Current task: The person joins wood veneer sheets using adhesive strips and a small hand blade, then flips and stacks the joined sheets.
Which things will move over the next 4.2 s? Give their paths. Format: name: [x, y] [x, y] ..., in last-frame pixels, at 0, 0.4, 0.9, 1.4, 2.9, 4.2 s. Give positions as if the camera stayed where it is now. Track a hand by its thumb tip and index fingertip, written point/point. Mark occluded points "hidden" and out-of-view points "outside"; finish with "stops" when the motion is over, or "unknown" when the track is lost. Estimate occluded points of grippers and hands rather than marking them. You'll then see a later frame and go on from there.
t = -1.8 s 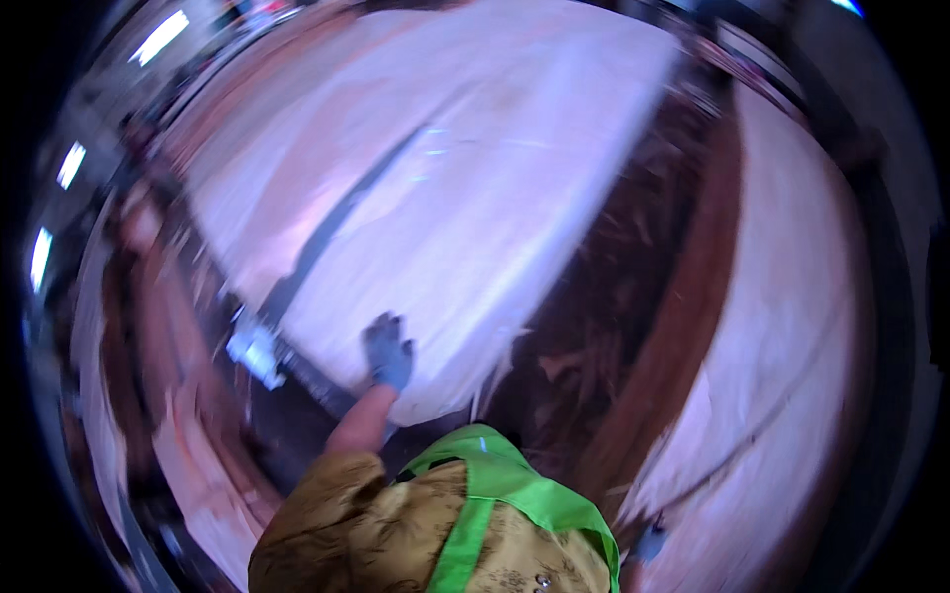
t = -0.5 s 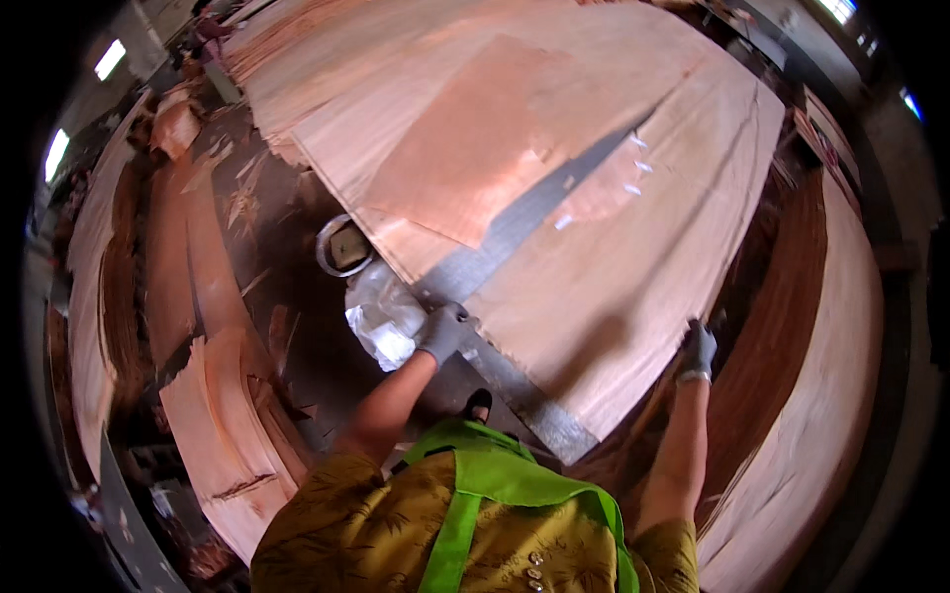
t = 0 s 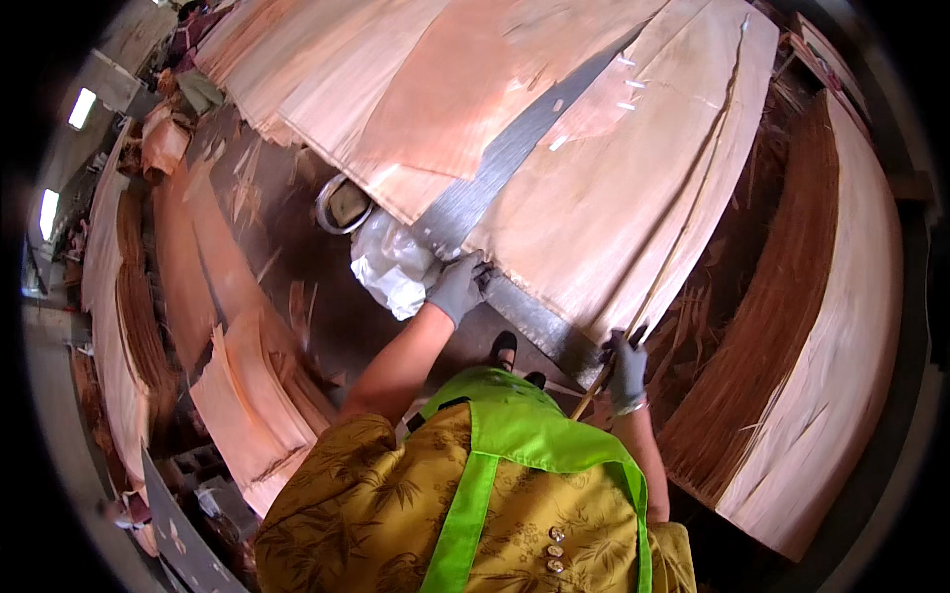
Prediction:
large pale veneer sheet with taped patch: [623, 185] [650, 151] [708, 157] [695, 165] [681, 167] [735, 207]
long bamboo stick: [698, 208] [700, 193] [591, 341] [540, 361] hidden hidden
small dark hand blade: [638, 335] [616, 361] hidden hidden [727, 226] hidden
left hand: [472, 253]/[479, 258] [508, 219]/[503, 225] [713, 317]/[704, 301] [631, 345]/[630, 335] [597, 344]/[604, 329] [606, 418]/[609, 408]
right hand: [614, 332]/[611, 334] [594, 355]/[594, 364] [549, 386]/[550, 385] [523, 369]/[520, 362] [716, 241]/[714, 241] [698, 323]/[698, 324]

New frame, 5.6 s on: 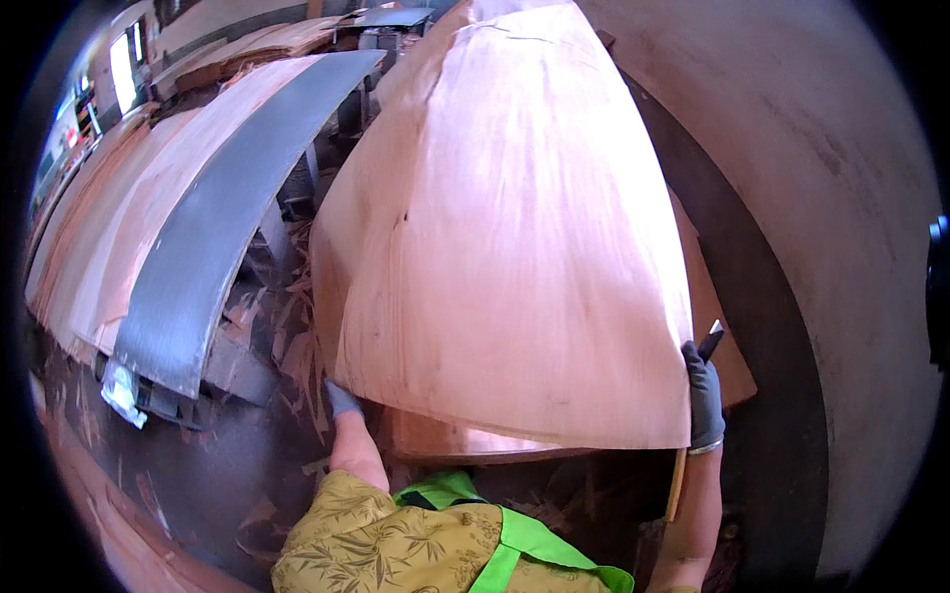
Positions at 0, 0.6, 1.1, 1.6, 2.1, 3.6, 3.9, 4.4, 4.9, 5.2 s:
large pale veneer sheet with taped patch: [512, 222] [560, 239] [568, 258] [558, 255] [562, 268] [540, 302] [531, 313] [547, 315] [595, 333] [593, 335]
long bamboo stick: [677, 482] [734, 403] [729, 407] hidden hidden hidden hidden hidden [703, 428] [697, 432]
small dark hand blade: [711, 339] [738, 315] [726, 327] hidden hidden hidden hidden hidden [700, 396] [695, 399]
left hand: [328, 379]/[339, 373] [333, 351]/[336, 338] [394, 378]/[381, 367] [400, 393]/[387, 385] [384, 419]/[368, 413] [357, 426]/[348, 427] [367, 430]/[372, 430] [372, 443]/[370, 441] [348, 451]/[355, 452] [336, 457]/[346, 459]
right hand: [691, 347]/[673, 349] [726, 318]/[714, 322] [715, 334]/[718, 321] [710, 341]/[712, 332] [702, 359]/[702, 355] [693, 368]/[693, 364] [691, 386]/[689, 387] [696, 388]/[696, 382] [695, 402]/[701, 396] [690, 406]/[695, 401]

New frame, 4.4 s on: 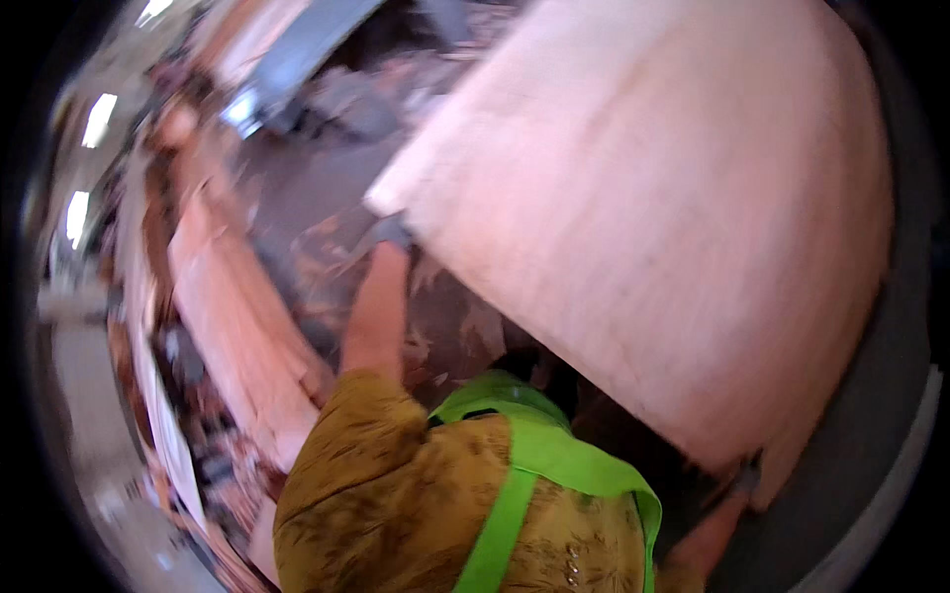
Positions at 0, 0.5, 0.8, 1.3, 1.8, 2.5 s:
large pale veneer sheet with taped patch: [668, 193] [709, 262] [705, 262] [783, 208] stops
long bamboo stick: hidden [711, 490] [704, 487] [715, 480] [691, 479] [841, 404]
left hand: [398, 207]/[403, 207] [380, 206]/[388, 210] [364, 205]/[374, 211] [542, 309]/[554, 273] [559, 315]/[570, 285] [558, 308]/[566, 280]
right hand: [753, 445]/[761, 440] [736, 458]/[748, 459] [729, 455]/[740, 456] [707, 486]/[708, 488] [650, 514]/[646, 517] [722, 543]/[725, 544]

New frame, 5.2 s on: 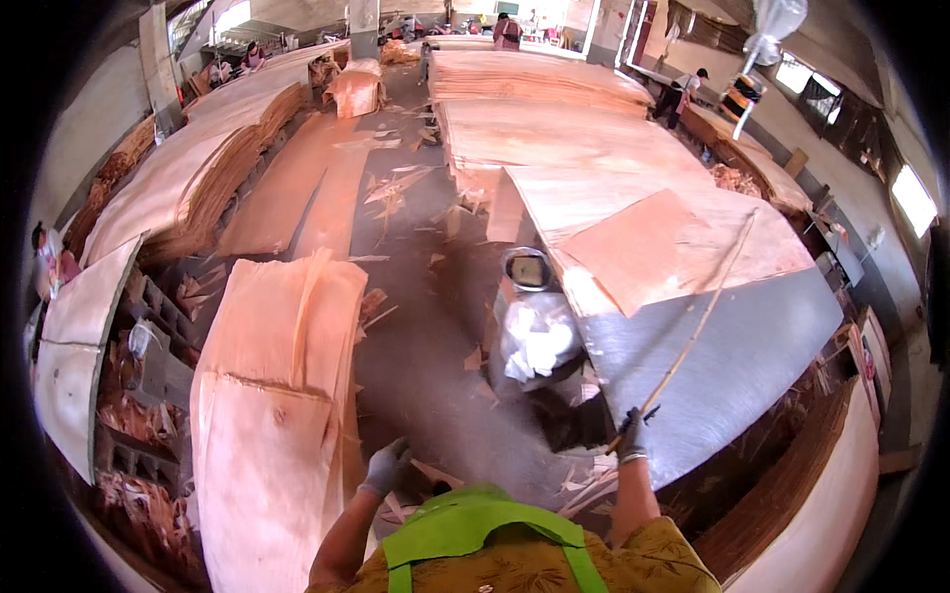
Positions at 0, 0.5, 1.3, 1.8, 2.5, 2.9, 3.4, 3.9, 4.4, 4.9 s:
long bamboo stick: [705, 319] [702, 303] [689, 283] [664, 222] [620, 197] [623, 190] [627, 185] [516, 238] [529, 239] [535, 228]
small dark hand blade: hidden [642, 428] [607, 325] [580, 262] [593, 280] [600, 290] [626, 197] [562, 178] [577, 202] [567, 227]
small pinkish veneer offcut: [638, 249] [638, 249] [645, 216] [591, 210] [580, 198] stops
large veneer sheet with dark streaks: [661, 222] [661, 222] [661, 222] [661, 222] [661, 222] [649, 267] [648, 262] [654, 244] [629, 235] [622, 240]
left hand: [408, 454]/[405, 441] [534, 288]/[543, 269] [615, 209]/[614, 217] [530, 183]/[533, 187] [551, 198]/[553, 212] [540, 198]/[545, 204] [538, 200]/[542, 204] [522, 238]/[523, 241] [518, 238]/[513, 243] [511, 215]/[512, 226]
right hand: [635, 408]/[631, 414] [630, 428]/[622, 435] [548, 361]/[545, 366] [571, 256]/[564, 257] [575, 249]/[583, 246] [591, 284]/[591, 294] [617, 193]/[624, 198] [561, 180]/[564, 185] [573, 199]/[575, 203] [556, 225]/[553, 226]

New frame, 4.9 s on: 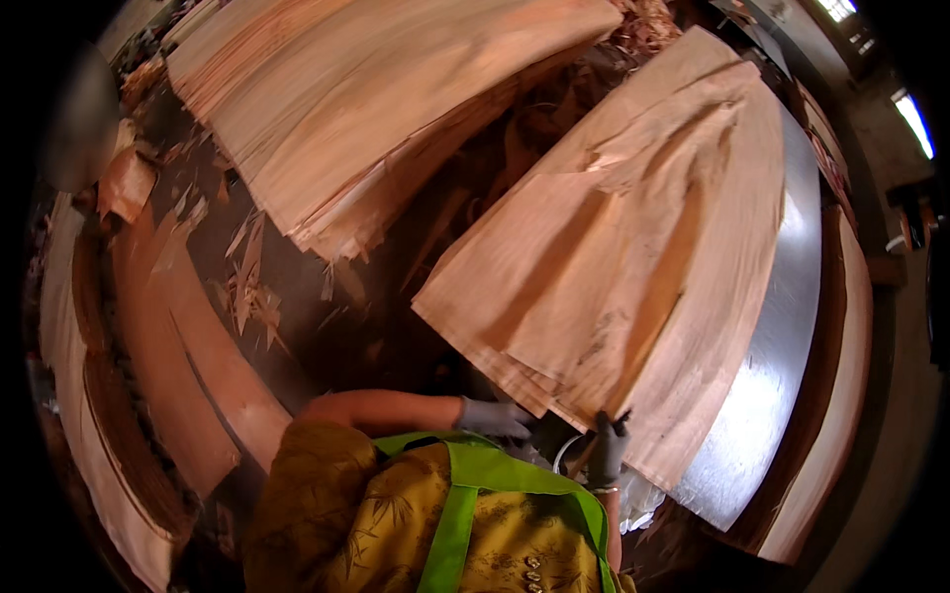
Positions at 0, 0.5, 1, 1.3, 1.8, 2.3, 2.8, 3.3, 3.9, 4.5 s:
long bamboo stick: [583, 452] [606, 473] [632, 496] [649, 510] hidden hidden hidden hidden hidden [682, 503]
small dark hand blade: [623, 418] [709, 447] [688, 448] [704, 453] [716, 500] [746, 504] [754, 475] [734, 480] [724, 467] hidden
small pinkish veneer offcut: [563, 260] [572, 281] [574, 285] [587, 283] [661, 340] [710, 399] [711, 394] [707, 392] [737, 414] [769, 452]
large veneer sheet with dark streaks: [623, 245] [624, 218] [633, 214] [650, 212] [713, 242] [737, 287] [729, 277] [712, 273] [730, 283] [716, 268]
left hand: [527, 438]/[530, 435] [418, 309]/[441, 314] [384, 271]/[381, 272] [381, 226]/[379, 219] [358, 224]/[358, 206] [502, 295]/[500, 279] [527, 322]/[523, 310] [522, 318]/[512, 297] [485, 280]/[477, 264] [548, 343]/[549, 324]
right hand: [602, 414]/[599, 418] [693, 438]/[691, 447] [672, 436]/[670, 452] [688, 441]/[684, 449] [700, 486]/[696, 495] [736, 495]/[732, 501] [743, 469]/[738, 477] [727, 472]/[721, 480] [720, 464]/[713, 471] [651, 534]/[650, 542]

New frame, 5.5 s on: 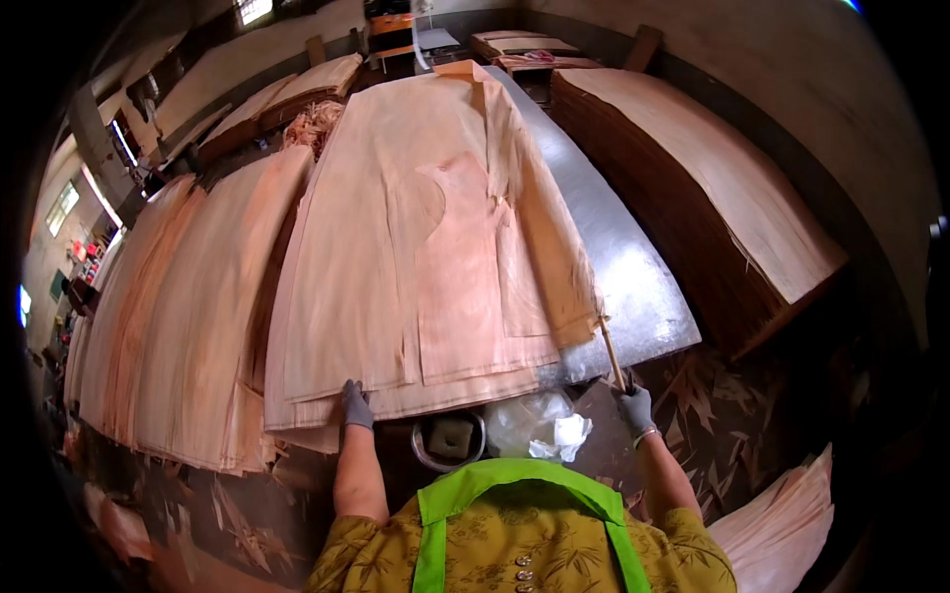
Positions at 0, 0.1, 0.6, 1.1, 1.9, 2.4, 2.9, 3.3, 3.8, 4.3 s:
long bamboo stick: [610, 348] [616, 355] [610, 327] [597, 308] [643, 328] [552, 166] [606, 179] [652, 206] [547, 226] [537, 209]
small dark hand blade: [629, 380] [629, 373] [626, 347] [616, 314] [619, 298] [621, 288] [698, 315] [660, 340] [603, 374] [567, 322]
small pinkish veneer offcut: [460, 274] [460, 274] [460, 274] [460, 274] [460, 274] [460, 274] [460, 274] [460, 274] [483, 278] [479, 273]
large veneer sheet with dark streaks: [430, 230] [435, 232] [434, 226] [428, 223] [435, 228] [437, 222] [457, 223] [471, 229] [477, 238] [485, 232]
left hand: [354, 383]/[349, 379] [355, 382]/[349, 379] [358, 382]/[350, 377] [355, 387]/[346, 381] [363, 387]/[350, 379] [365, 387]/[352, 380] [364, 392]/[353, 383] [359, 386]/[351, 379] [333, 361]/[333, 353] [308, 348]/[309, 337]
right hand: [612, 391]/[614, 394] [623, 400]/[628, 402] [616, 355]/[622, 357] [605, 322]/[603, 334] [668, 371]/[671, 370] [602, 297]/[606, 307] [687, 325]/[694, 326] [710, 391]/[713, 394] [582, 380]/[580, 387] [546, 329]/[546, 338]

